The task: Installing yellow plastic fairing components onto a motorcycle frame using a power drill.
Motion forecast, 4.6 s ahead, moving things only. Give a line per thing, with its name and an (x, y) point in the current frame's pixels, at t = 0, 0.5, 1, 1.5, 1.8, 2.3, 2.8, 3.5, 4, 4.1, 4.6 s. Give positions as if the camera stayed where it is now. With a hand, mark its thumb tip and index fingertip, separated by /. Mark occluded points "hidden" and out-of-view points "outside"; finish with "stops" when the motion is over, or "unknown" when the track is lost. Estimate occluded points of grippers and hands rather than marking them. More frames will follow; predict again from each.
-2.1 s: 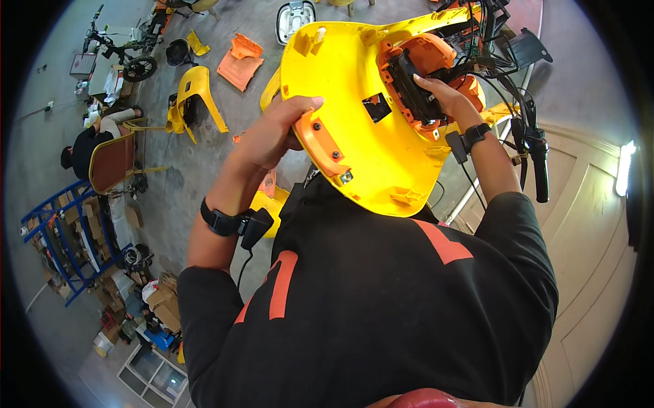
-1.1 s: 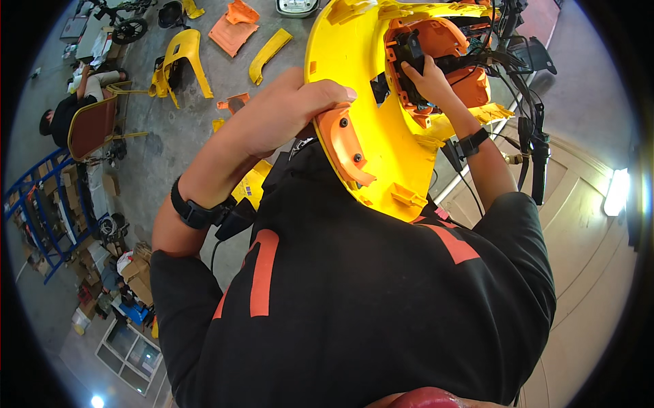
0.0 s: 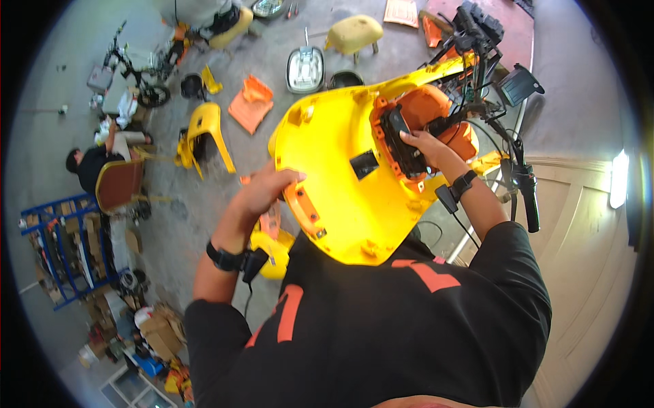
large yellow fairing with orange trim: (349, 168) (341, 157) (338, 153) (338, 156) (338, 155) (338, 154) (333, 157) (332, 153) (326, 149) (326, 154) (316, 137)
black instrument display unit: (402, 143) (401, 133) (398, 135) (398, 138) (398, 138) (398, 139) (393, 140) (390, 138) stops
left hand: (299, 172)/(312, 161) (283, 159)/(297, 147) (274, 155)/(283, 140) (272, 154)/(281, 150) (272, 150)/(281, 148) (267, 141)/(273, 147) (262, 141)/(270, 147) (261, 142)/(267, 149) (287, 111)/(292, 111) (326, 112)/(333, 109) (352, 105)/(358, 115)
right hand: (402, 130)/(398, 136) (397, 120)/(395, 120) (393, 123)/(398, 124) (391, 126)/(399, 124) (393, 130)/(395, 128) (390, 129)/(395, 128) (385, 133)/(389, 133) (385, 132)/(389, 132) (382, 132)/(383, 135) (381, 131)/(382, 133) (383, 130)/(384, 138)

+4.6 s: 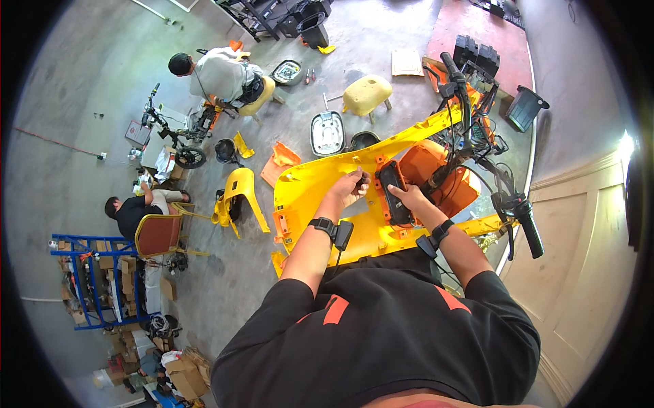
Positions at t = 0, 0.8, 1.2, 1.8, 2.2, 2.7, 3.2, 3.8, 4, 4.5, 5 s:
large yellow fairing with orange trim: (332, 199) (338, 204) (335, 200) (341, 189) (352, 182) (336, 204) (336, 204) (333, 200) stops
black instrument display unit: (394, 193) (397, 196) (394, 192) (399, 193) (410, 195) (398, 196) (392, 194) stops
left hand: (360, 167)/(366, 175) (363, 172)/(372, 170) (365, 172)/(370, 178) (384, 178)/(383, 179) (380, 172)/(382, 173) (375, 179)/(382, 186) (373, 170)/(372, 173) (373, 175)/(371, 176) (373, 174)/(368, 178) (368, 166)/(369, 175) (374, 168)/(367, 173)

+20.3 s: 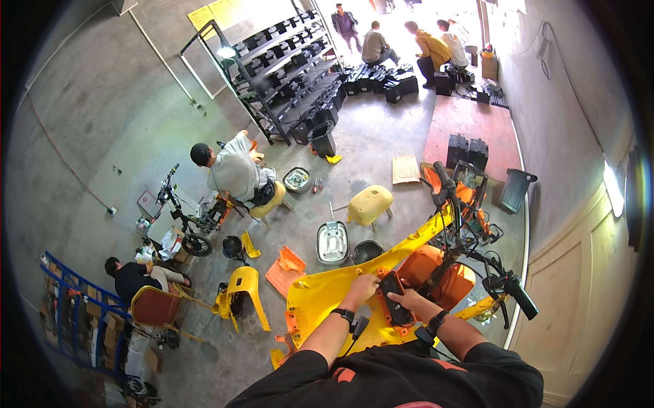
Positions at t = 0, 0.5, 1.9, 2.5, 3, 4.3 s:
large yellow fairing with orange trim: (340, 303) (339, 305) (348, 312) (342, 309) (345, 305) (344, 316)
left hand: (377, 284)/(379, 280) (378, 285)/(378, 278) (247, 256)/(257, 252) (356, 290)/(360, 289) (365, 290)/(371, 291) (385, 325)/(383, 326)

